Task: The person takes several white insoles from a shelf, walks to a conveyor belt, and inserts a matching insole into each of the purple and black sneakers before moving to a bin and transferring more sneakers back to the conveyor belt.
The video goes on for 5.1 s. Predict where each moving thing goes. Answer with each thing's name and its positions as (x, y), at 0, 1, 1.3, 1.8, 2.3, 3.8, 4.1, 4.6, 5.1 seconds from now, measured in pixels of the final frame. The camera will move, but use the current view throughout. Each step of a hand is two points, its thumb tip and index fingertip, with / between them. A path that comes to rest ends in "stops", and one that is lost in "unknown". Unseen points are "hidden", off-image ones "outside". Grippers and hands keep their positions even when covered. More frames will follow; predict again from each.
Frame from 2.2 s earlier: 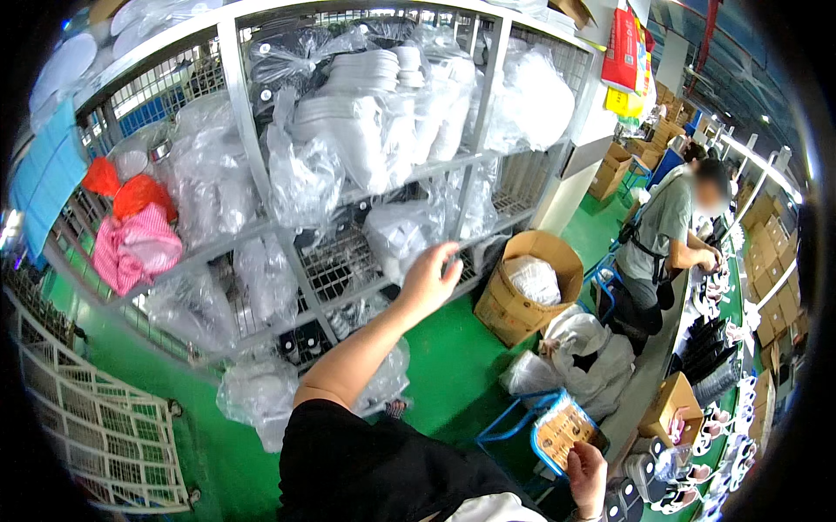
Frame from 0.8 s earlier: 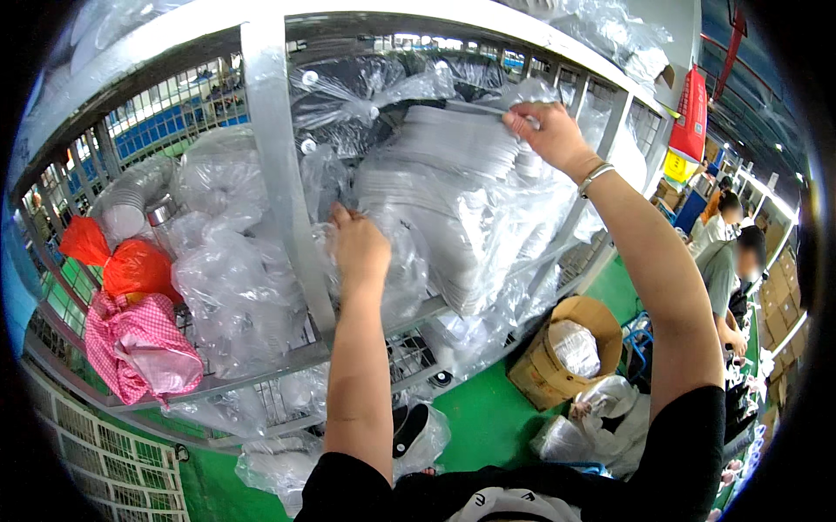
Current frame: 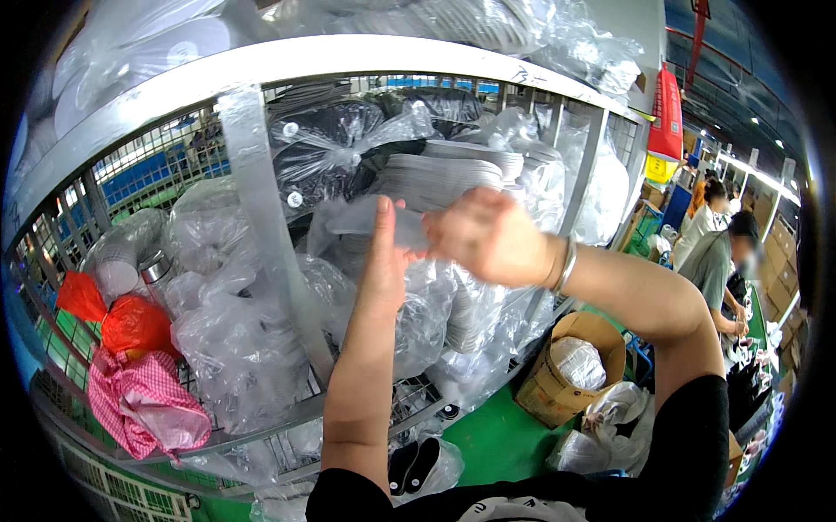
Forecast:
white insole: (379, 223) (321, 323) (238, 303) (239, 361) (239, 374) (247, 370) (264, 382) (263, 344) (341, 310)
banded bundle of insoles: hidden hidden hidden hidden hidden hidden hidden (348, 119) (408, 186)
left hand: (384, 206)/(406, 203) (354, 339)/(347, 297) (294, 325)/(278, 271) (322, 336)/(315, 308) (328, 339)/(321, 320) (333, 335)/(322, 293) (342, 329)/(336, 306) (329, 318)/(308, 274) (405, 343)/(372, 306)
right hand: (445, 240)/(444, 224) (384, 117)/(396, 110) (335, 97)/(339, 95) unknown

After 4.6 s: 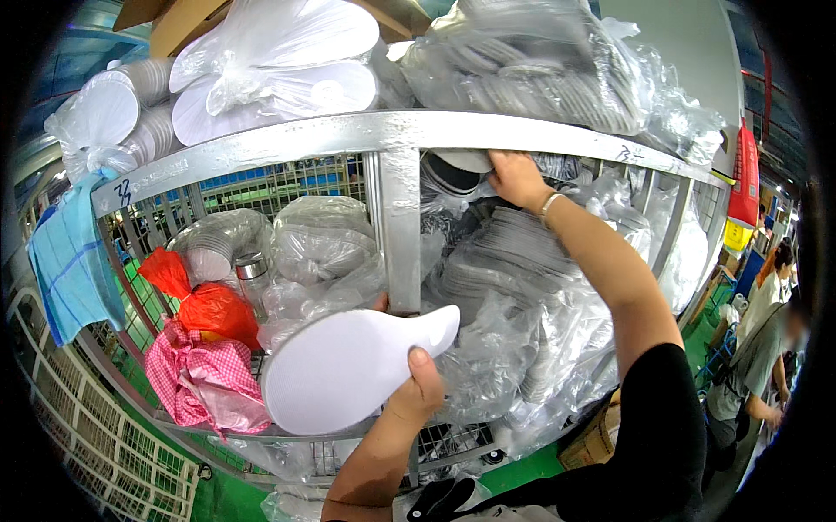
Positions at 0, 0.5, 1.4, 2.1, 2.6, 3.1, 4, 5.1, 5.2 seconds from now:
white insole: (359, 363) (438, 347) (560, 420) (590, 434) (564, 441) (574, 485) (602, 479) (573, 472) (539, 413)
banded bundle of insoles: (457, 167) (512, 244) (608, 430) (610, 441) (602, 443) (637, 429) (630, 425) (558, 500) (574, 467)
left hand: (427, 351)/(413, 310) (488, 384)/(464, 347) (590, 458)/(591, 419) (594, 473)/(575, 444) (584, 474)/(578, 451) (572, 494)/(555, 465) (578, 498)/(576, 461) (556, 480)/(563, 447) (534, 440)/(532, 419)
right hand: (492, 171)/(487, 143) (573, 268)/(571, 227) (615, 469)/(626, 412) (603, 475)/(628, 437) (604, 478)/(614, 435) (625, 442)/(640, 416) (593, 451)/(645, 424) (619, 498)/(621, 462) (627, 481)/(633, 445)

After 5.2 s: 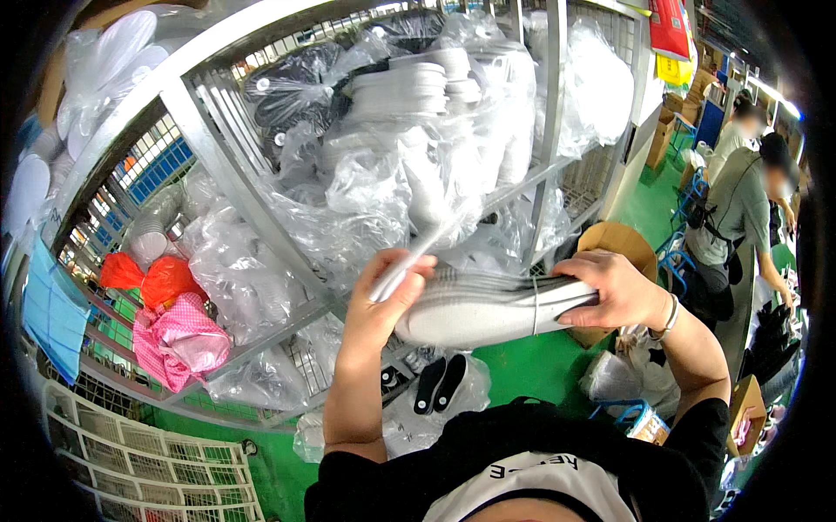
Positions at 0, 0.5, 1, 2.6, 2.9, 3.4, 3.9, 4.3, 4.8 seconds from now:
white insole: (421, 251) (153, 187) (204, 106) (193, 131) (129, 279) (625, 393) outside hidden hidden
white insole: hidden hidden hidden (430, 55) (421, 21) (653, 405) hidden hidden hidden
banded bundle of insoles: (494, 309) (448, 100) (327, 39) hidden hidden hidden hidden hidden hidden
left hand: (421, 280)/(419, 260) (204, 196)/(207, 177) (235, 142)/(204, 140) (213, 158)/(191, 157) (164, 242)/(156, 223) (615, 419)/(616, 421) outside unknown
right hand: (568, 322)/(559, 276) (525, 105)/(506, 111) (332, 21)/(323, 26) (442, 42)/(462, 36) (469, 44)/(479, 26) (580, 454)/(608, 439) unknown

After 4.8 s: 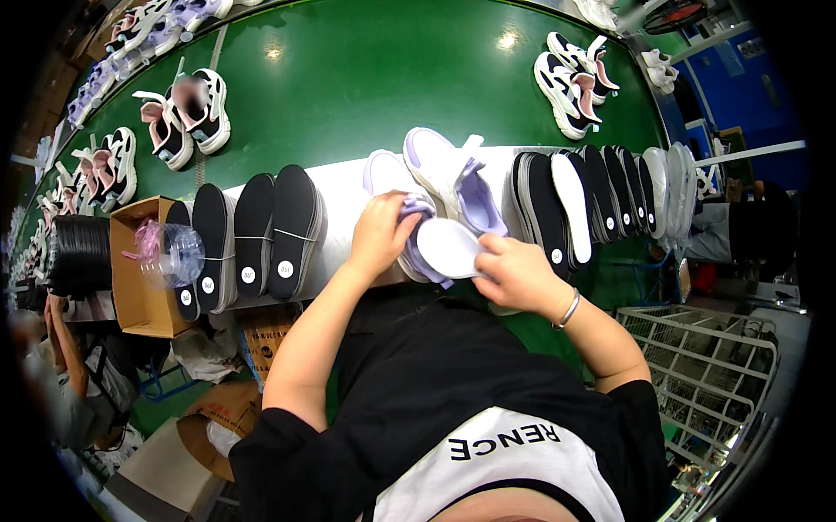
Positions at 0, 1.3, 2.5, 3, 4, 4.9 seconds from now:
white insole: (448, 248) hidden (442, 213) (445, 237) (423, 214) hidden
white insole: (571, 206) (571, 206) (571, 206) (571, 206) (571, 206) (581, 191)
purple and white sneaker: (402, 209) (401, 194) (424, 206) (430, 221) (418, 178) (418, 178)
purple and white sneaker: (457, 183) (457, 183) (457, 183) (457, 183) (467, 169) (482, 195)
left hand: (413, 213)/(402, 197) (416, 215)/(412, 186) (423, 192)/(422, 190) (421, 170)/(429, 185) (337, 183)/(339, 170) (492, 181)/(481, 159)
right hand: (483, 277)/(488, 267) (433, 235)/(435, 232) (456, 255)/(452, 250) (441, 190)/(438, 183) (478, 202)/(481, 192) (572, 214)/(587, 208)

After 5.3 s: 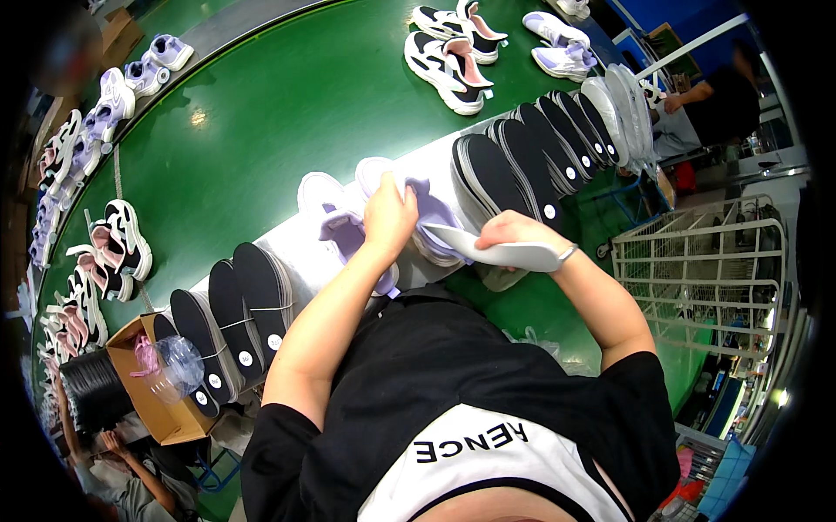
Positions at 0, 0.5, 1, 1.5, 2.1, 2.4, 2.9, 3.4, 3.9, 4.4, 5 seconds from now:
white insole: (494, 251) (451, 230) hidden hidden hidden hidden hidden hidden hidden hidden hidden
purple and white sneaker: (340, 228) (340, 228) (340, 228) (340, 228) (340, 228) (316, 218) (217, 144) (191, 176) stops
purple and white sneaker: (418, 213) (415, 213) (411, 210) (401, 201) (414, 213) (369, 215) (258, 134) (232, 150) stops
black, white and pink sneaker: (447, 73) (447, 73) (447, 73) (447, 73) (447, 73) (447, 73) (433, 64) (418, 54) (366, 68) (351, 216) (344, 235)
black, white and pink sneaker: (460, 30) (460, 30) (460, 30) (460, 30) (460, 30) (460, 30) (460, 30) (443, 28) (417, 62) (398, 185) (403, 194)
left hand: (409, 190)/(395, 186) (409, 194)/(396, 189) (412, 196)/(400, 189) (405, 196)/(397, 188) (408, 211)/(382, 185) (382, 238)/(338, 194) (238, 140)/(203, 119) (361, 230)/(349, 209) (355, 210)/(336, 194) (359, 231)/(336, 213) (364, 185)/(357, 180)
right hand: (478, 240)/(482, 254) (471, 254)/(478, 241) (432, 233)/(435, 230) (422, 230)/(413, 216) (450, 261)/(448, 259) (396, 278)/(395, 271) (454, 116)/(454, 92) (463, 85)/(462, 71) (395, 89)/(405, 78) (441, 240)/(441, 221) (512, 179)/(527, 171)

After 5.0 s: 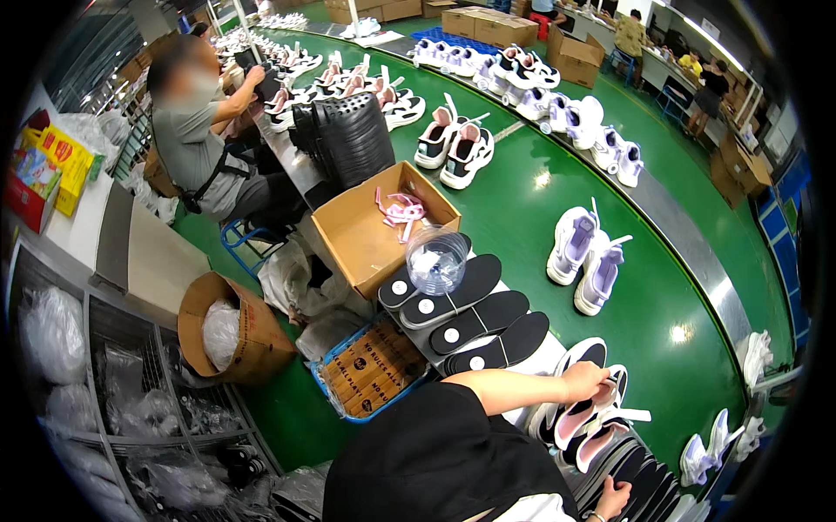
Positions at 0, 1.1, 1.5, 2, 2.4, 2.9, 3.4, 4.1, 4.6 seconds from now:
black, white and pink sneaker: (601, 420) (601, 420) (601, 420) (601, 420) (601, 420) (601, 420) (601, 420) (600, 423) (583, 427)
black insole: hidden (572, 407) (568, 413) (566, 404) (567, 404) (559, 412) (555, 394) (570, 391) (570, 391)
black insole: hidden (615, 474) (615, 474) (615, 474) (615, 474) (615, 474) (627, 465) (612, 493) (585, 448)
left hand: (600, 387)/(599, 381) (589, 383)/(587, 370) (573, 390)/(587, 371) (567, 394)/(584, 372) (566, 393)/(583, 371) (564, 391)/(581, 374) (566, 363)/(572, 355) (618, 417)/(615, 402) (603, 416)/(598, 408)
right hand: (613, 481)/(622, 487) (556, 425)/(561, 424) (556, 442)/(557, 442) (544, 420)/(542, 422) (547, 416)/(546, 421) (540, 450)/(538, 450) (621, 465)/(627, 461) (619, 487)/(608, 493) (567, 468)/(580, 467)

